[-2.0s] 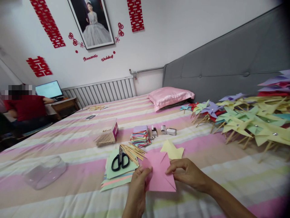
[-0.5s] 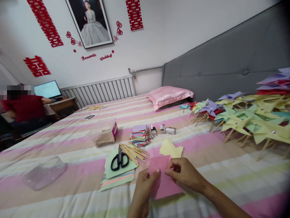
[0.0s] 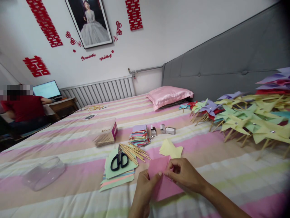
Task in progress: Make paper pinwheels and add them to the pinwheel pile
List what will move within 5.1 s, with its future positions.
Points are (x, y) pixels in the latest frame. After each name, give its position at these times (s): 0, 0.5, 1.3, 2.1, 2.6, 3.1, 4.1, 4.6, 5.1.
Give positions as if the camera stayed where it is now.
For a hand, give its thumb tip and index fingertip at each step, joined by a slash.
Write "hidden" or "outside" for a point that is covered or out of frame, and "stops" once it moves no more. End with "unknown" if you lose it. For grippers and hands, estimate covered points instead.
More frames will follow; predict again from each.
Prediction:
pink square of paper: (164, 176) (162, 174) (165, 176) (152, 169) (153, 169) (155, 167) (158, 168) (164, 173) (167, 183)
left hand: (163, 170)/(166, 172) (163, 170)/(162, 173) (165, 171)/(163, 170) (150, 165)/(150, 161) (154, 166)/(154, 166) (155, 165)/(156, 166) (160, 166)/(159, 164) (159, 168)/(160, 174) (167, 176)/(167, 174)
right hand: (165, 172)/(170, 177) (165, 170)/(163, 153) (168, 158)/(167, 149) (164, 179)/(157, 176) (160, 173)/(161, 176) (161, 168)/(164, 173) (162, 166)/(166, 151) (167, 165)/(166, 153) (167, 176)/(162, 157)

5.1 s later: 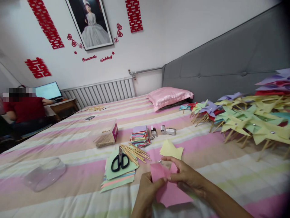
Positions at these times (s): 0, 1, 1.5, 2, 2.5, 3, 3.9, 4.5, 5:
pink square of paper: (168, 183) (150, 168) (157, 173) (164, 181) (165, 183) (166, 184) (167, 185) (162, 177) (151, 170)
left hand: (167, 176)/(167, 175) (150, 165)/(150, 163) (156, 169)/(156, 171) (165, 177)/(164, 176) (166, 178)/(165, 177) (163, 173)/(166, 175) (168, 178)/(166, 177) (162, 172)/(160, 173) (151, 165)/(151, 163)
right hand: (168, 177)/(163, 158) (164, 180)/(156, 175) (168, 167)/(164, 160) (168, 175)/(169, 176) (169, 177)/(172, 180) (170, 177)/(172, 179) (169, 178)/(172, 179) (168, 165)/(166, 148) (166, 184)/(158, 180)

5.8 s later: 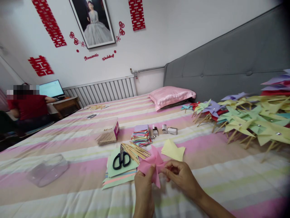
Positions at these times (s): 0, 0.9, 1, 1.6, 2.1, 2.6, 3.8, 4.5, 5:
pink square of paper: (153, 165) (156, 165) (156, 165) (157, 162) (162, 161) (160, 167) (161, 172) stops
left hand: (154, 164)/(154, 166) (156, 164)/(155, 165) (156, 164)/(156, 165) (154, 163)/(153, 161) (156, 164)/(148, 153) (159, 165)/(160, 159) (161, 167)/(163, 174) (166, 173)/(167, 171) (167, 173)/(165, 170)
right hand: (162, 170)/(162, 173) (164, 164)/(165, 171) (165, 162)/(166, 171) (168, 160)/(168, 155) (176, 158)/(172, 160) (176, 165)/(169, 168) (170, 178)/(173, 180) (168, 174)/(173, 178) (167, 172)/(171, 175)

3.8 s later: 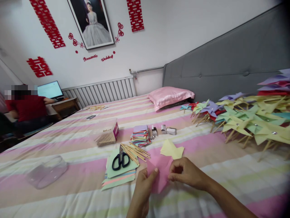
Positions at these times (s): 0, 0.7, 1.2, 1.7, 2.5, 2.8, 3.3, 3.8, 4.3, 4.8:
pink square of paper: (160, 172) (160, 172) (161, 172) (160, 171) (159, 169) (159, 169) (160, 174) (164, 177) (164, 178) (166, 183)
left hand: (159, 167)/(161, 175) (165, 174)/(166, 171) (166, 173)/(164, 171) (161, 170)/(161, 167) (161, 169)/(160, 168) (161, 169)/(160, 167) (162, 174)/(160, 169) (165, 179)/(165, 174) (166, 181)/(165, 175) (169, 186)/(168, 180)
right hand: (168, 178)/(171, 180) (167, 174)/(172, 179) (165, 172)/(169, 175) (168, 167)/(166, 159) (169, 165)/(167, 152) (169, 165)/(167, 152) (172, 157)/(169, 153) (172, 158)/(170, 158) (172, 160)/(170, 162) (175, 171)/(173, 179)

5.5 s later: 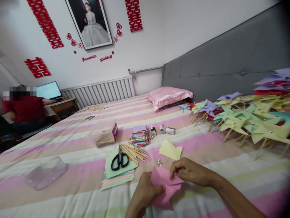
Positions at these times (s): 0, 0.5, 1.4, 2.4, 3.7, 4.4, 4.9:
pink square of paper: (165, 186) (164, 184) (148, 167) (148, 168) (150, 167) (152, 166) (154, 167)
left hand: (166, 188)/(168, 185) (167, 187)/(166, 182) (149, 164)/(147, 164) (150, 164)/(146, 158) (153, 165)/(152, 165) (157, 166)/(156, 162) (157, 166)/(157, 165)
right hand: (179, 177)/(171, 180) (175, 174)/(170, 177) (168, 178)/(155, 165) (159, 178)/(150, 171) (157, 170)/(156, 174) (159, 166)/(159, 171) (159, 166)/(163, 172)

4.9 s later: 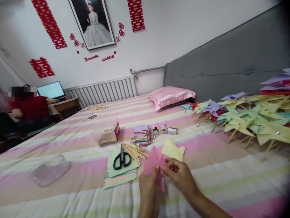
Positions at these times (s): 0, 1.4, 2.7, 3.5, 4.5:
pink square of paper: (156, 167) (168, 184) (150, 169) (152, 166) (156, 165)
left hand: (160, 166)/(160, 164) (170, 178)/(168, 174) (150, 165)/(149, 162) (155, 164)/(154, 162) (161, 165)/(160, 168)
right hand: (162, 166)/(166, 172) (167, 177)/(163, 158) (167, 174)/(161, 167) (160, 173)/(161, 176) (162, 165)/(166, 171)

